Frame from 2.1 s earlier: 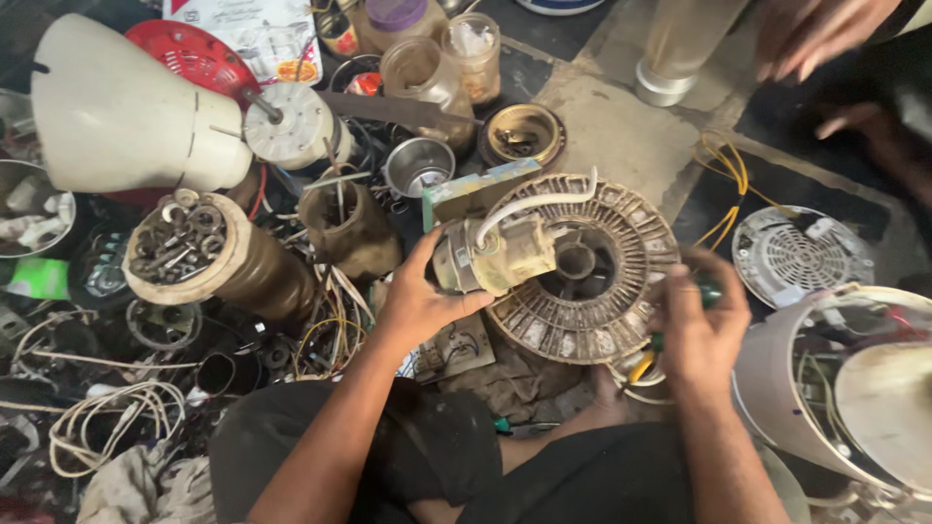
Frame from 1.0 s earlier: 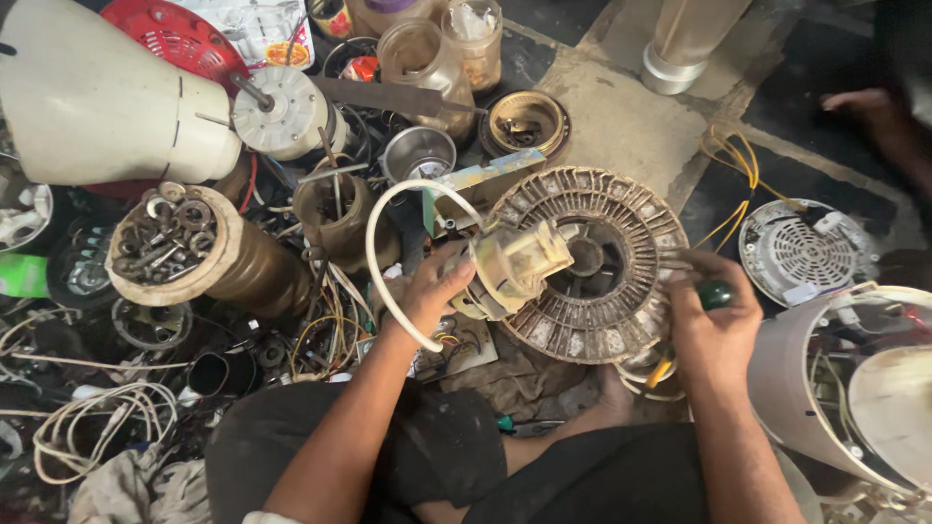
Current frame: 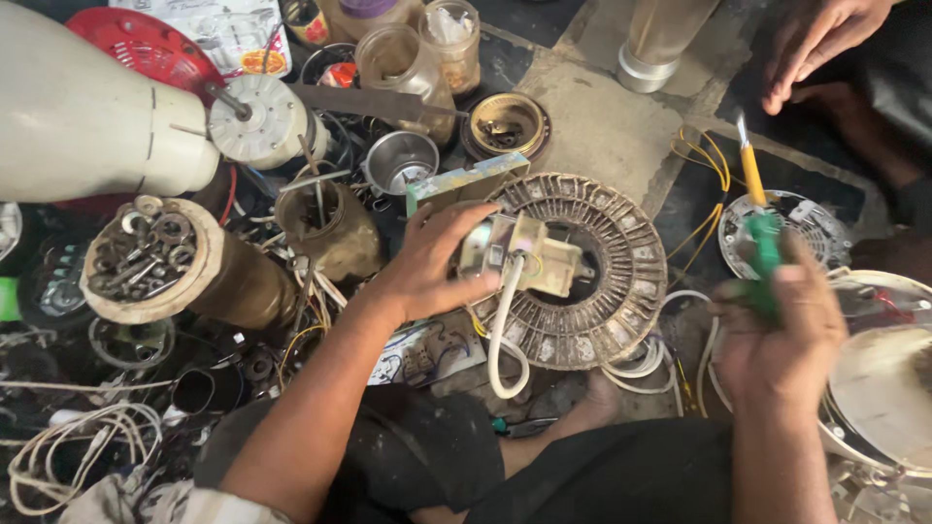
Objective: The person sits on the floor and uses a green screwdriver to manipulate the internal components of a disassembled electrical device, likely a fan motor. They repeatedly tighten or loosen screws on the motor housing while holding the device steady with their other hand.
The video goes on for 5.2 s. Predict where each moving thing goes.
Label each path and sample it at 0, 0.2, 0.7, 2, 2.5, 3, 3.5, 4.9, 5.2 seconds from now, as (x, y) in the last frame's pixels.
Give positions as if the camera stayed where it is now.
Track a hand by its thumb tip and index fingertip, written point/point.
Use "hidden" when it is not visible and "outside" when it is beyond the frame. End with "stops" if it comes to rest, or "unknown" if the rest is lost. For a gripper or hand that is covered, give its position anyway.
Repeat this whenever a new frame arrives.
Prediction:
green-handled screwdriver with yellow shaft: (762, 226) (628, 278) (588, 292) (590, 291) (623, 267) (613, 245) (613, 241) stops
left hand: (491, 284)/(490, 209) (474, 212)/(477, 209) (472, 215)/(480, 218) (502, 207)/(499, 208) (493, 219)/(492, 214) (477, 226)/(477, 224) (473, 231)/(473, 228) stops
right hand: (792, 280)/(784, 243) (631, 299)/(634, 269) (600, 320)/(602, 281) (596, 302)/(579, 280) (705, 260)/(683, 244) (666, 255)/(670, 231) (666, 245)/(666, 227) (666, 233)/(665, 212) (675, 232)/(668, 224)

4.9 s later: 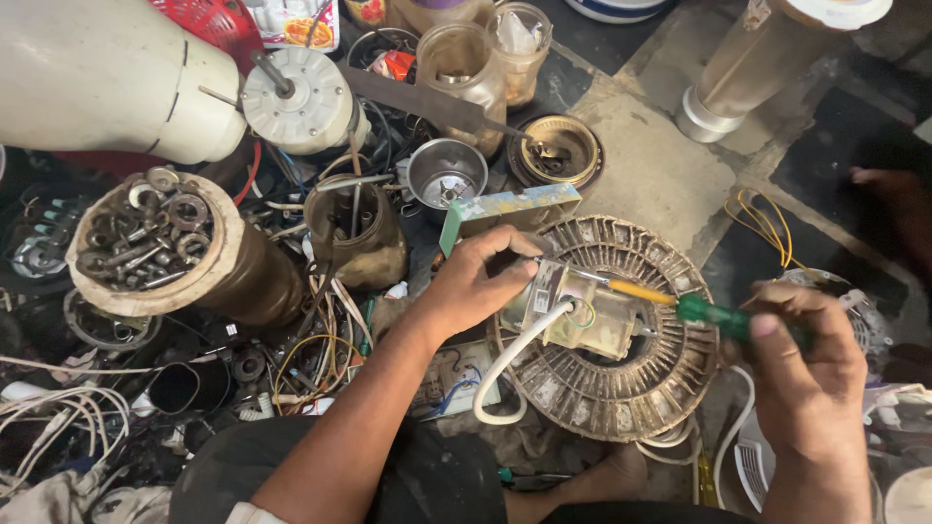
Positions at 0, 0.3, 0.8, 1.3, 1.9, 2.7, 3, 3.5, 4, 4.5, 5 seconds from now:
metal fan motor with white cable: (574, 309) (569, 308) (572, 307) (568, 309) (575, 308) (575, 304) (563, 300) (552, 304) (556, 303) (572, 299) (571, 302)
green-handled screwdriver with yellow shaft: (687, 307) (686, 302) (688, 300) (683, 304) (688, 306) (681, 277) (633, 279) (621, 284) (631, 283) (647, 287) (647, 289)
long thin motor bolt: hidden hidden hidden hidden hidden hidden hidden (558, 262) (565, 262) (581, 264) (582, 263)
left hand: (533, 269)/(535, 261) (533, 265)/(535, 259) (533, 262)/(534, 255) (530, 264)/(530, 255) (534, 258)/(535, 253) (539, 259)/(541, 248) (541, 257)/(546, 247) (552, 271)/(555, 258) (556, 270)/(559, 253) (568, 270)/(564, 254) (567, 274)/(565, 252)
right hand: (766, 317)/(765, 291) (772, 314)/(762, 302) (762, 311)/(761, 292) (772, 304)/(752, 287) (765, 307)/(754, 291) (636, 277)/(638, 260) (585, 277)/(594, 264) (580, 275)/(586, 261) (588, 275)/(598, 265) (601, 266)/(606, 274) (605, 265)/(609, 278)

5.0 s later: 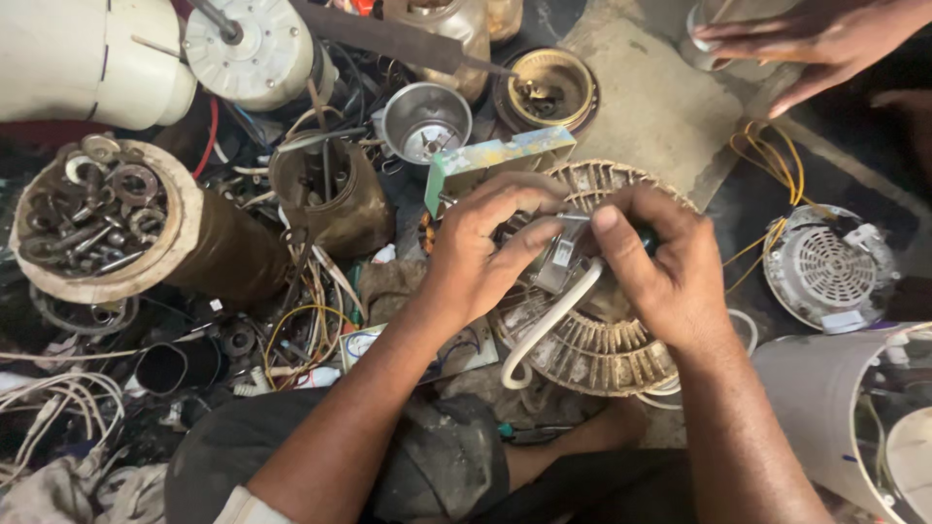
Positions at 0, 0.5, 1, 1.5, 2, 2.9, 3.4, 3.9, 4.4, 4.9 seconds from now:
metal fan motor with white cable: (561, 261) (595, 252) (602, 254) (559, 254) (564, 214) (574, 241) (569, 240) (555, 244) (558, 244) (552, 250)
green-handled screwdriver with yellow shaft: (644, 242) (728, 220) (743, 260) (757, 297) (733, 235) (702, 207) (680, 213) (679, 206) (674, 214) (665, 255)
long thin motor bolt: (572, 217) (469, 186) hidden hidden hidden hidden hidden hidden hidden hidden
left hand: (556, 229)/(553, 205) (460, 167)/(464, 170) (565, 238)/(566, 205) (542, 312)/(518, 190) (539, 285)/(523, 174) (530, 176)/(525, 171) (525, 174)/(522, 175) (513, 179)/(507, 179) (515, 180)/(511, 182) (515, 184)/(503, 185)
right hand: (598, 218)/(602, 232) (673, 196)/(681, 174) (606, 326)/(625, 209) (583, 310)/(599, 210) (687, 203)/(710, 167) (838, 164)/(805, 176) (799, 172)/(767, 188) (756, 177)/(762, 183) (776, 174)/(761, 217) (681, 275)/(663, 251)

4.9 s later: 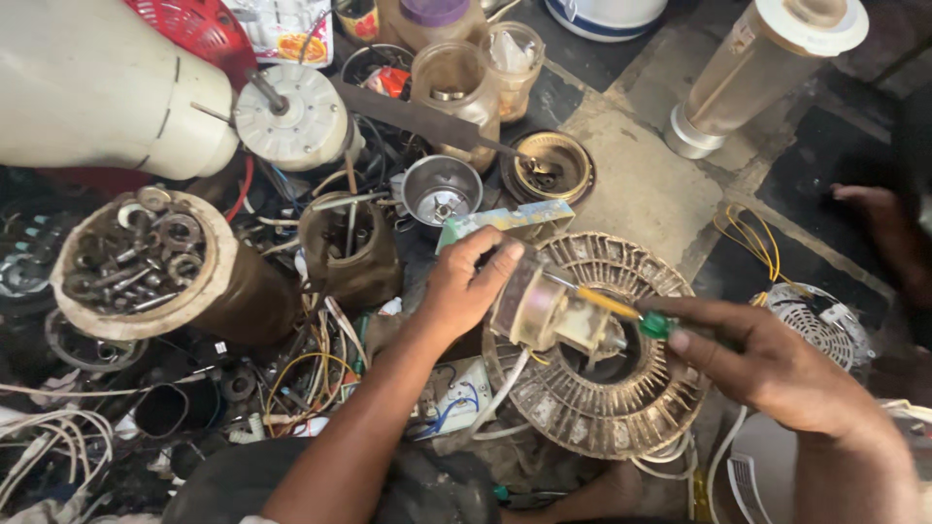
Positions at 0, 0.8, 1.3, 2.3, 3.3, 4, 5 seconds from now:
green-handled screwdriver with yellow shaft: (652, 323) (663, 316) (665, 302) (660, 302) (655, 299) (657, 299) (662, 295)
left hand: (518, 252)/(507, 251) (526, 251)/(514, 246) (521, 246)/(508, 249) (506, 269)/(513, 260) (511, 252)/(508, 248) stops
right hand: (668, 343)/(651, 319) (764, 316)/(750, 294) (744, 305)/(727, 289) (741, 306)/(725, 296) (715, 328)/(734, 290) (730, 305)/(726, 283) (726, 323)/(746, 287)

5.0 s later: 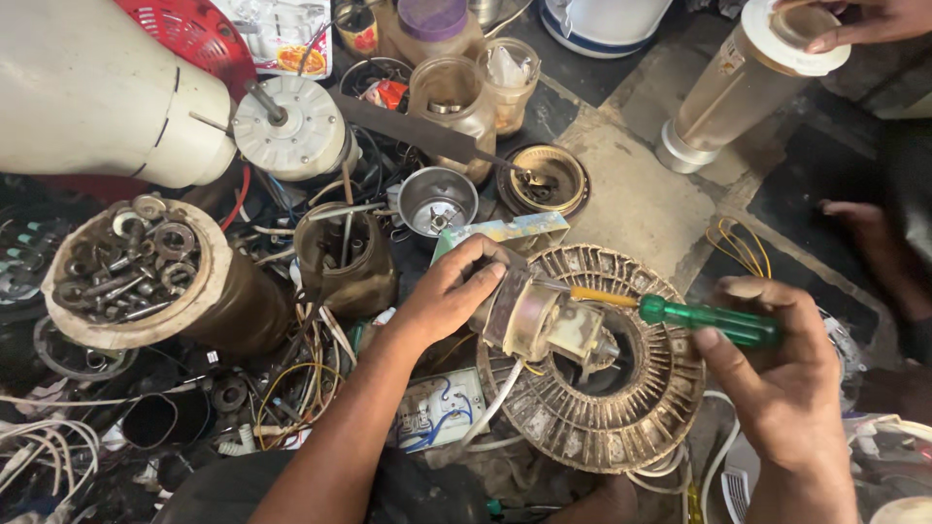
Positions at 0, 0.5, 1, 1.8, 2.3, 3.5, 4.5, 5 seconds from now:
metal fan motor with white cable: (542, 322) (528, 322) (532, 321) (532, 319) (550, 327) (560, 338) stops
green-handled screwdriver with yellow shaft: (651, 307) (649, 310) (654, 304) (687, 302) (693, 303) (620, 322) (631, 352) (627, 353)
left hand: (500, 269)/(502, 266) (495, 265)/(497, 264) (491, 263)/(494, 261) (503, 256)/(507, 254) (537, 306)/(561, 273) (478, 256)/(485, 243) (547, 296)/(559, 283) (548, 314)/(558, 297)
right hand: (714, 335)/(734, 299) (724, 315)/(713, 299) (711, 316)/(725, 299) (768, 315)/(772, 309) (774, 316)/(781, 310) (572, 312)/(590, 287) (583, 323)/(600, 311) (580, 326)/(594, 307)

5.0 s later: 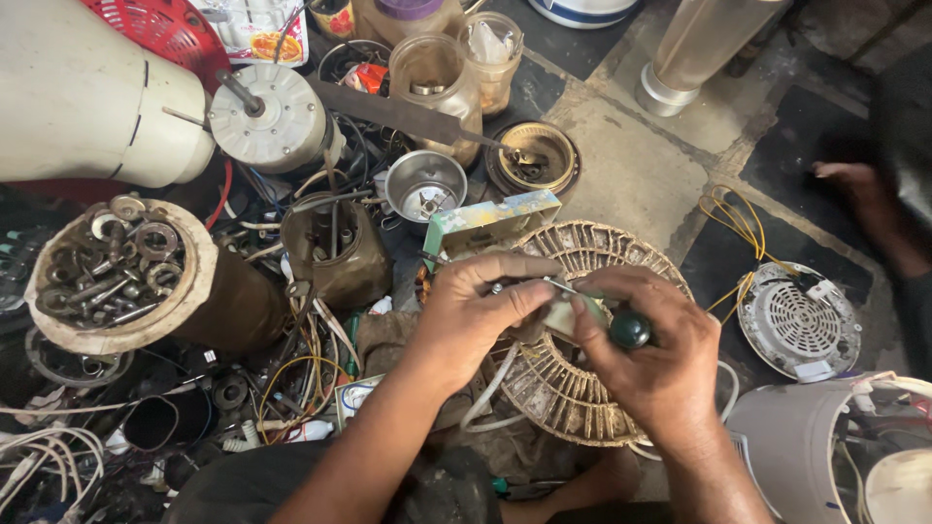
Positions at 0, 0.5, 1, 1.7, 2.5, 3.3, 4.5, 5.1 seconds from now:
green-handled screwdriver with yellow shaft: (626, 329) (634, 318) (637, 314) (640, 316) (645, 323) (642, 331) (641, 325) (637, 322)
long thin motor bolt: (558, 284) (562, 287) (564, 288) (564, 287) (574, 297) (563, 301) (570, 296) (567, 295)
left hand: (544, 293)/(554, 275) (551, 292)/(554, 276) (557, 295)/(559, 278) (559, 299)/(556, 286) (561, 308)/(565, 289) (557, 301)/(564, 286) stops
right hand: (576, 304)/(591, 283) (584, 292)/(586, 298) (587, 291)/(586, 299) (588, 294)/(593, 294) (601, 288)/(594, 310) (589, 307)/(604, 295) (593, 294)/(606, 277) (590, 293)/(600, 266)

